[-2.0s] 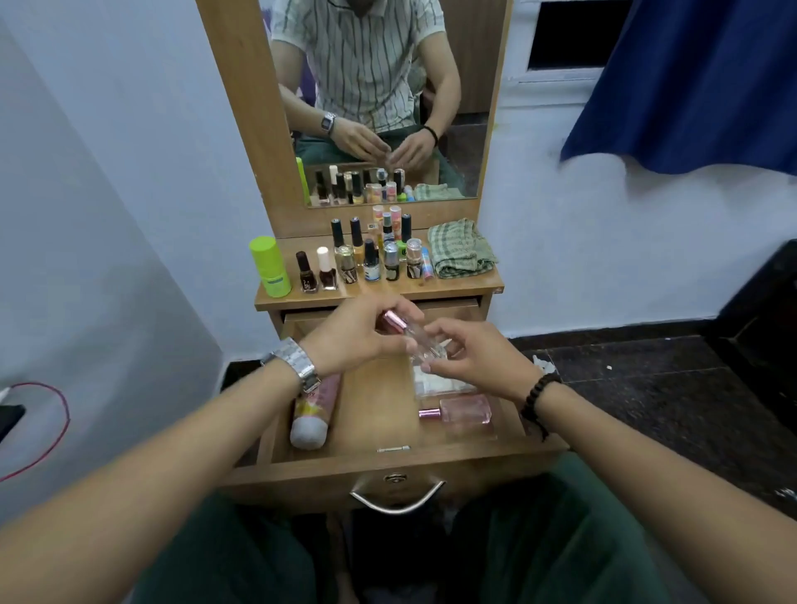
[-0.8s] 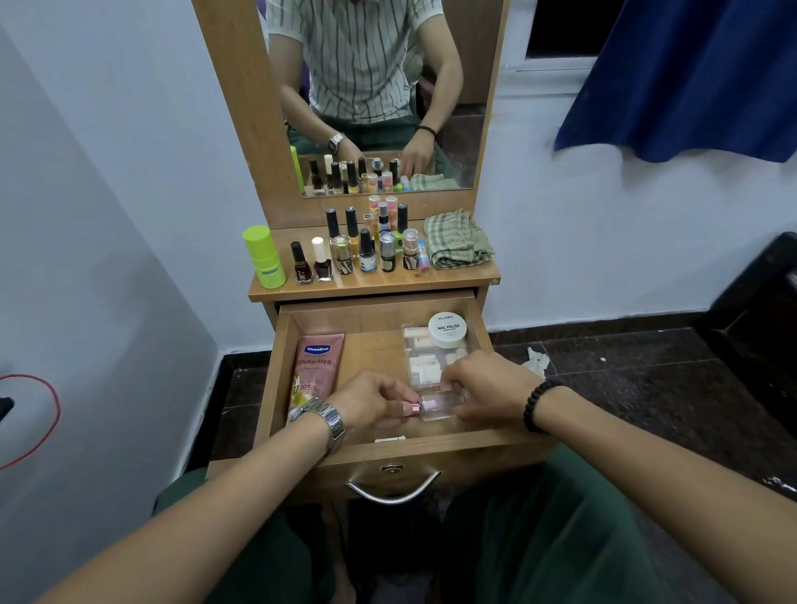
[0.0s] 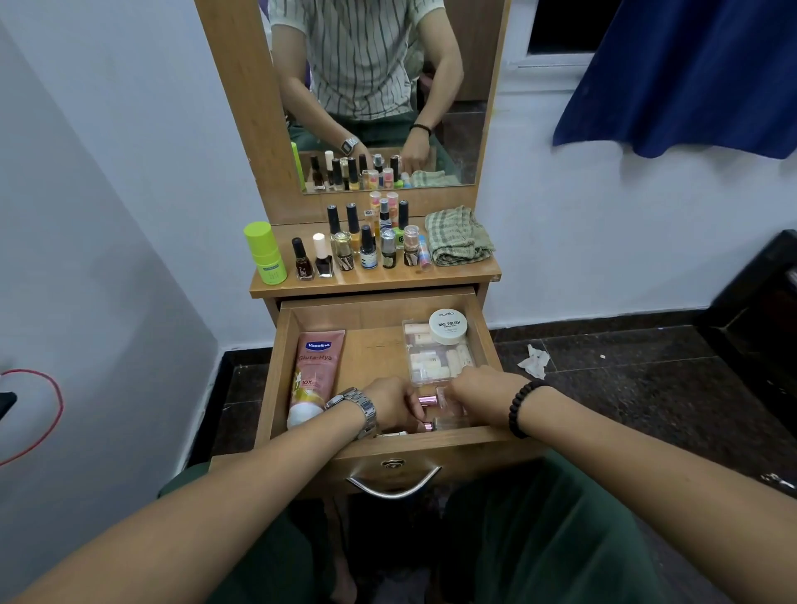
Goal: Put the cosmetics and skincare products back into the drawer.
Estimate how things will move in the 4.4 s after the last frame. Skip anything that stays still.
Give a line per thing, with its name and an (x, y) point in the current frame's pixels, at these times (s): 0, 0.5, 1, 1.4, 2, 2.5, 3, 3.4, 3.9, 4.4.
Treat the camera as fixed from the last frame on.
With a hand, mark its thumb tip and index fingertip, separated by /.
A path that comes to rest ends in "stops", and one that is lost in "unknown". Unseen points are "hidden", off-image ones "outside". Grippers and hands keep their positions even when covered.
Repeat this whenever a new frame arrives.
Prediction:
zebra-striped nail polish with silver cap: (389, 248) (389, 248) (389, 248) (389, 248) (389, 248) (393, 241) (382, 331) (355, 325) stops
left hand: (428, 425)/(426, 419) (436, 427)/(431, 420) (421, 392)/(420, 390) (360, 258)/(363, 257) (393, 238)/(391, 222) (396, 230)/(398, 221) (382, 332)/(388, 318) (360, 327)/(359, 312) (359, 332)/(358, 306) (310, 354)/(304, 317)
right hand: (468, 399)/(461, 405) (467, 393)/(463, 396) (458, 386)/(450, 382) (422, 373)/(407, 363) (418, 367)/(404, 354) (422, 364)/(408, 354) (422, 366)/(410, 357) (420, 363)/(406, 352) (421, 366)/(406, 354) (356, 240)/(334, 223)

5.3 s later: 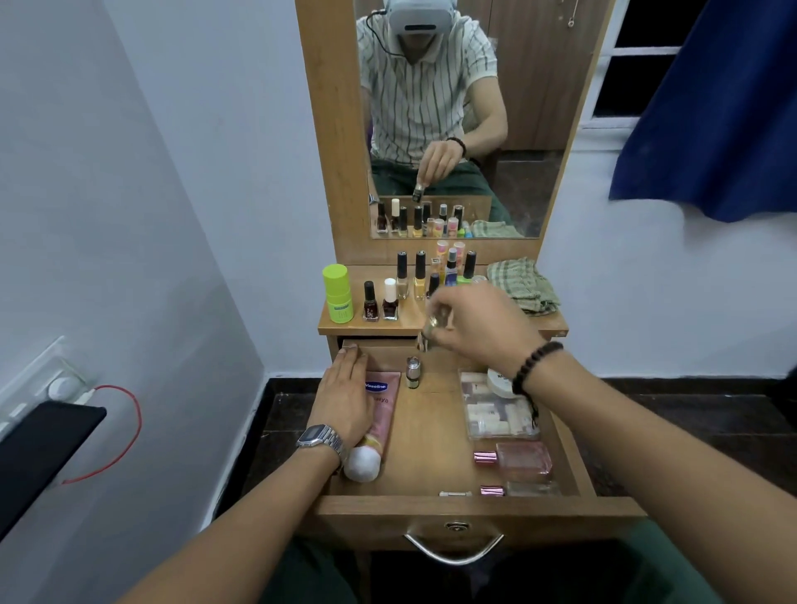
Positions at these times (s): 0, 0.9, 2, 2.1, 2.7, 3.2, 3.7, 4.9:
zebra-striped nail polish with gold cap: (431, 330) (432, 373) stops
zebra-striped nail polish with pale pink cap: (480, 299) (480, 299) (478, 302) (479, 299) (458, 340) (457, 375) stops
right hand: (429, 326)/(430, 320) (441, 369)/(433, 359) (482, 292)/(469, 273) (482, 287)/(471, 273) (457, 333)/(456, 325) (459, 371)/(453, 366) (459, 370)/(451, 364) (478, 258)/(464, 243)

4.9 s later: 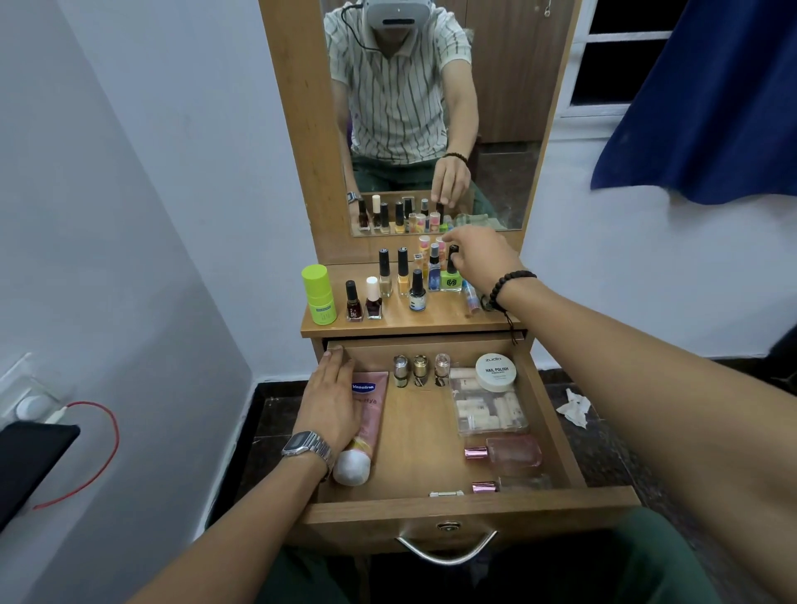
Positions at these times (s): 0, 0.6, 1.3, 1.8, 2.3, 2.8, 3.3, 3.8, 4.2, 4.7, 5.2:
lime green nail polish with black cap: (452, 271) (453, 276) (452, 278) (408, 368) (397, 395) stops
yellow-orange nail polish with black cap: (403, 273) (403, 273) (403, 273) (403, 273) (403, 273) (403, 273) (404, 275) (400, 220) (441, 363) (428, 390) (417, 392)
clear beige nail polish with black cap: (385, 274) (385, 274) (385, 274) (385, 274) (385, 274) (385, 274) (385, 274) (385, 274) (384, 270) (389, 265) (399, 248)
left hand: (356, 389)/(350, 350) (353, 389)/(347, 349) (356, 389)/(347, 349) (357, 388)/(349, 350) (354, 389)/(349, 352) (358, 391)/(352, 352) (356, 389)/(362, 369) (375, 276)/(389, 263) (386, 246)/(383, 241) (388, 244)/(387, 243) (399, 221)/(400, 216)
right hand: (458, 250)/(443, 235) (457, 255)/(450, 254) (459, 257)/(447, 253) (412, 343)/(401, 337) (407, 378)/(391, 377) (415, 267)/(401, 264) (405, 253)/(394, 252) (412, 198)/(409, 190) (436, 342)/(439, 342) (427, 377)/(427, 379) (412, 376)/(416, 372)

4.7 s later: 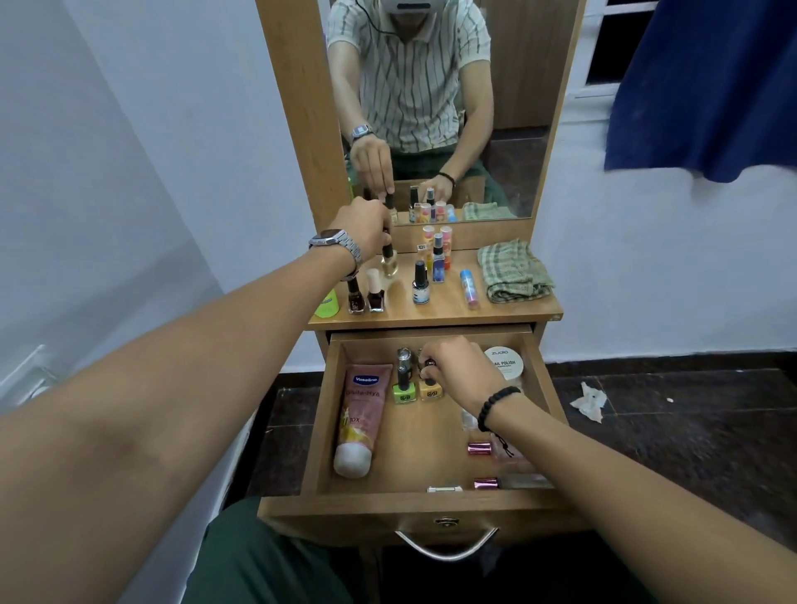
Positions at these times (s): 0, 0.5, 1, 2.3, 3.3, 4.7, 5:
zebra-striped nail polish with pale pink cap: (440, 362) (440, 362) (440, 362) (440, 362) (436, 427) (443, 352) (443, 356)
clear beige nail polish with black cap: (389, 257) (396, 239) (431, 271) (444, 370) (436, 379) stops
nail polish with blue-white label and black cap: (421, 284) (421, 284) (431, 307) hidden (418, 454) (397, 413) (389, 408)
left hand: (389, 235)/(388, 234) (398, 211)/(401, 205) (436, 238)/(442, 233) (427, 476)/(440, 472) (415, 460)/(418, 446) (402, 419)/(404, 405) (394, 410)/(397, 396)
right hand: (429, 370)/(429, 372) (414, 369)/(418, 365) (435, 295)/(452, 260) (440, 366)/(453, 359) (431, 432)/(453, 429) (460, 355)/(448, 348) (460, 353)/(449, 345)

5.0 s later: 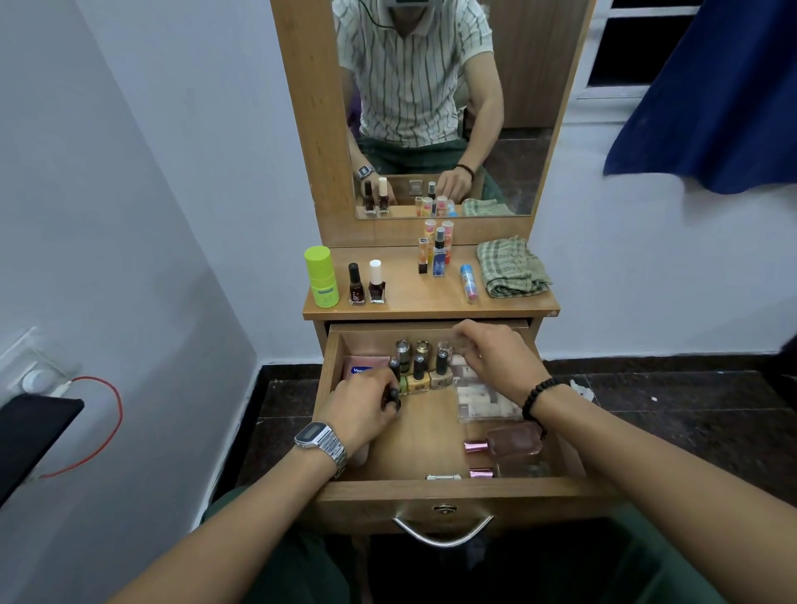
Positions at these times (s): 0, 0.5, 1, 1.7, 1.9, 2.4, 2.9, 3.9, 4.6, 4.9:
dark nail polish with white cap: (376, 281) (376, 281) (376, 280) (412, 313) (425, 360) (421, 399) stops
dark red nail polish with black cap: (356, 284) (356, 284) (356, 284) (356, 284) (356, 284) (356, 284) (356, 284) (378, 281) (448, 365) (443, 395)
left hand: (396, 399)/(399, 386) (395, 397)/(400, 379) (402, 403)/(395, 375) (398, 407)/(395, 381) (393, 401)/(393, 375) (388, 403)/(395, 382) (379, 389)/(390, 374) (377, 270)/(375, 264) (417, 335)/(414, 324) (369, 387)/(370, 365)
right hand: (463, 345)/(452, 337) (440, 286)/(433, 275) (387, 269)/(371, 255) (415, 304)/(418, 294) (422, 352)/(428, 347) (416, 393)/(420, 386) (411, 398)/(415, 387) (426, 355)/(427, 346) (432, 378)/(439, 371) (435, 397)/(445, 388)

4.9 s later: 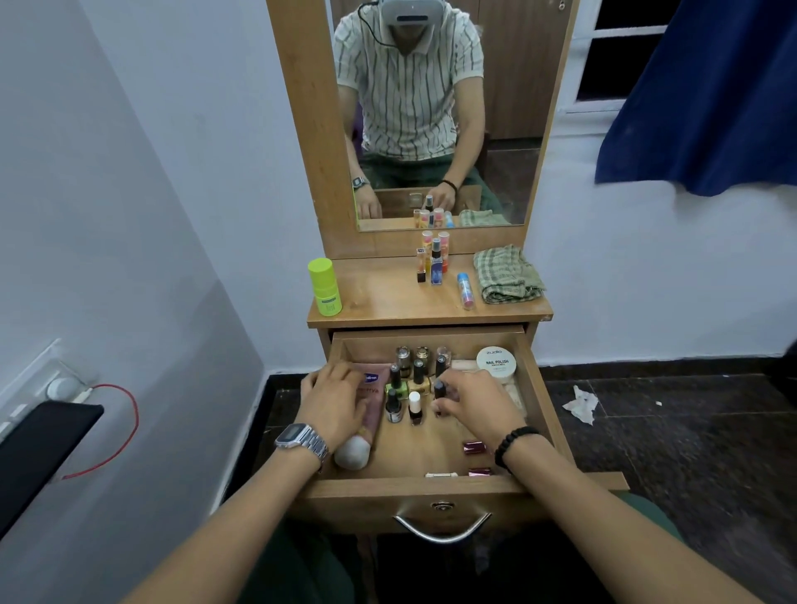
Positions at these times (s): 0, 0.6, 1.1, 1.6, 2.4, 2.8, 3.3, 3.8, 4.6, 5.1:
blue and pink lip balm tube: (464, 289) (464, 289) (464, 288) (436, 306) (391, 423) stops
right hand: (432, 401)/(441, 392) (416, 387)/(430, 388) (459, 292)/(466, 285) (440, 302)/(440, 292) (393, 414)/(388, 410) (388, 393)/(379, 385) (443, 405)/(437, 391) (448, 398)/(439, 389) (423, 396)/(424, 395) (442, 260)/(436, 237)

